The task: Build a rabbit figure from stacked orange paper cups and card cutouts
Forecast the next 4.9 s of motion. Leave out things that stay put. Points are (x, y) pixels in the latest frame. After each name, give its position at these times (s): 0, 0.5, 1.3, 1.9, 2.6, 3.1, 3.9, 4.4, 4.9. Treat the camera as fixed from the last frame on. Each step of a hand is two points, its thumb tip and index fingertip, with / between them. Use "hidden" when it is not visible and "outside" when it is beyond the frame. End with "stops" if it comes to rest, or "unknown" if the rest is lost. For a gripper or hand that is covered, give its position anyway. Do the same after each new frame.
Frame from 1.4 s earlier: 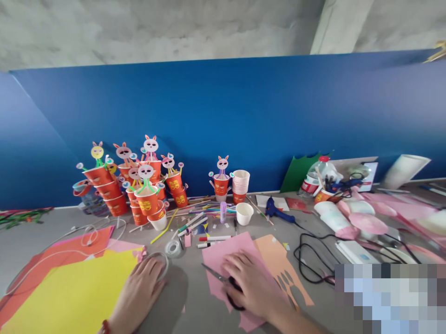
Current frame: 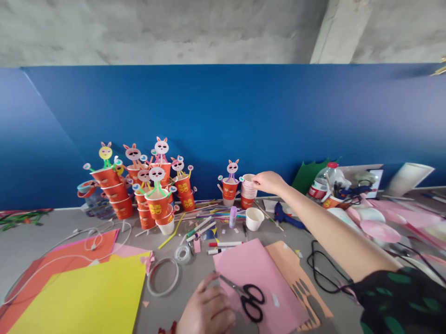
orange paper cup: (249, 182) (252, 175) (214, 293) (216, 281) (206, 274) (204, 273) (213, 277) (220, 286) (212, 275)
black-handled scissors: (243, 293) (243, 293) (243, 293) (240, 289) (237, 285) (235, 277) (248, 271) (241, 277) (242, 273)
right hand: (255, 183)/(257, 188) (257, 173)/(260, 177) (213, 328)/(217, 259) (220, 302)/(221, 255) (236, 292)/(235, 284) (242, 279)/(238, 281) (236, 265)/(232, 258) (230, 273)/(230, 274) (234, 261)/(233, 266)

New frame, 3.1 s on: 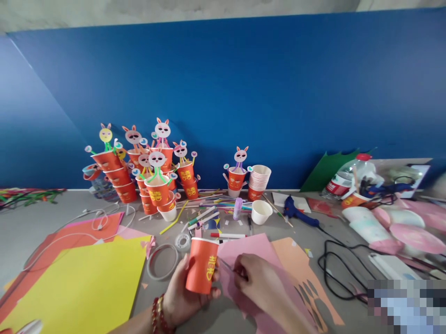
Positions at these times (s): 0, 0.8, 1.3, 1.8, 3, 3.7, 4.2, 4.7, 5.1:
orange paper cup: (202, 265) (212, 269) (219, 280) (211, 268) (203, 272) (208, 285) (213, 277) (228, 256) (218, 239)
black-handled scissors: (235, 272) (250, 270) (242, 275) (243, 271) (226, 257) (237, 258) (243, 256) (284, 261) (259, 287)
left hand: (192, 256)/(213, 259) (204, 258)/(222, 265) (217, 279)/(225, 258) (210, 279)/(218, 261) (195, 280)/(218, 272) (199, 299)/(224, 284) (205, 281)/(228, 279) (229, 255)/(238, 251) (216, 233)/(231, 242)
right hand: (242, 274)/(238, 275) (237, 262)/(233, 253) (230, 269)/(230, 269) (235, 257)/(233, 261) (237, 256)/(233, 263) (246, 260)/(239, 252) (251, 257)/(246, 242) (270, 245)/(263, 248) (241, 277)/(235, 278)

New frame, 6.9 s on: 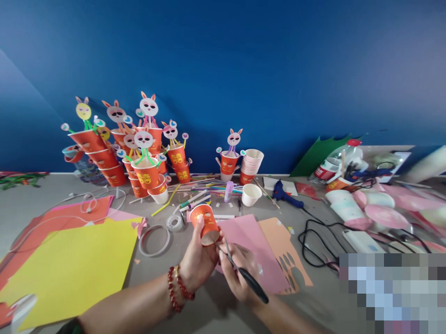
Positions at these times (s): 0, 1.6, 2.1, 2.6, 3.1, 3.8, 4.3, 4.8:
orange paper cup: (206, 224) (210, 224) (214, 221) (217, 221) stops
black-handled scissors: (236, 266) (239, 267) (245, 259) (246, 254) (247, 257) (251, 260) (251, 260) (250, 252)
left hand: (204, 218)/(220, 228) (208, 217)/(221, 226) (216, 224)/(221, 230) (219, 224)/(221, 222) (217, 220)/(222, 217) (215, 223)/(226, 221) (213, 224)/(223, 222) (218, 226)/(225, 228)
right hand: (224, 254)/(214, 248) (222, 249)/(220, 254) (229, 242)/(224, 253) (231, 237)/(231, 254) (233, 239)/(232, 253) (234, 244)/(226, 250) (234, 242)/(225, 249) (235, 237)/(231, 255)

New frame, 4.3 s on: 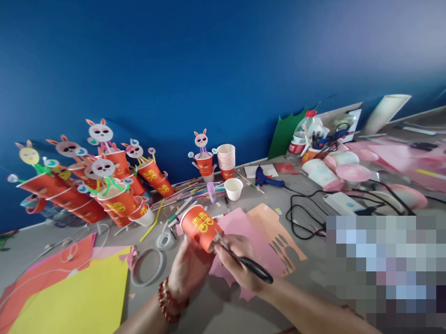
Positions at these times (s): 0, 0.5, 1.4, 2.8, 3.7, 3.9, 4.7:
left hand: (194, 233)/(204, 228) (199, 234)/(208, 233) (198, 233)/(209, 226) (199, 231)/(210, 231) (201, 234)/(210, 239) (197, 230)/(204, 229) (193, 227)/(202, 226)
right hand: (217, 245)/(210, 255) (218, 240)/(219, 259) (215, 249)/(211, 256) unknown

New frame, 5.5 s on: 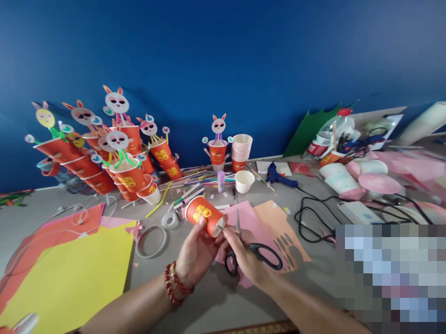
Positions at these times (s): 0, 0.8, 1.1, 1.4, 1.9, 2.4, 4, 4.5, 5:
orange paper cup: (206, 216) (204, 218) (205, 219) (206, 222) (206, 214) (192, 235) (200, 241) (199, 240) (199, 237)
black-handled scissors: (242, 247) (243, 253) (244, 262) (246, 264) (251, 236) (244, 249) hidden (233, 255) (234, 257)
left hand: (208, 216)/(222, 218) (209, 216)/(211, 220) (211, 218)/(212, 222) (214, 218)/(213, 225) (205, 213)/(212, 216) (186, 235)/(204, 230) (199, 242)/(196, 227) (200, 239)/(203, 234) (199, 241)/(203, 238)
right hand: (224, 226)/(218, 244) (222, 235)/(215, 250) (222, 240)/(216, 249) (221, 243)/(227, 254) (233, 223)/(231, 240) (223, 237)/(223, 253) unknown

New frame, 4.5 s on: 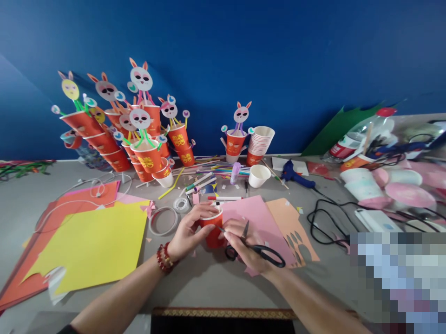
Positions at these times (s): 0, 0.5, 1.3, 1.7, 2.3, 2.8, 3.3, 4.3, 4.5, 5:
orange paper cup: (213, 225) (213, 223) (210, 218) (208, 218) (206, 216) (204, 215) (206, 215) (215, 224) (214, 221) (213, 219)
black-handled scissors: (246, 244) (248, 246) (247, 244) (245, 251) (247, 243) (243, 235) (247, 239) (249, 247) (247, 244) (247, 262)

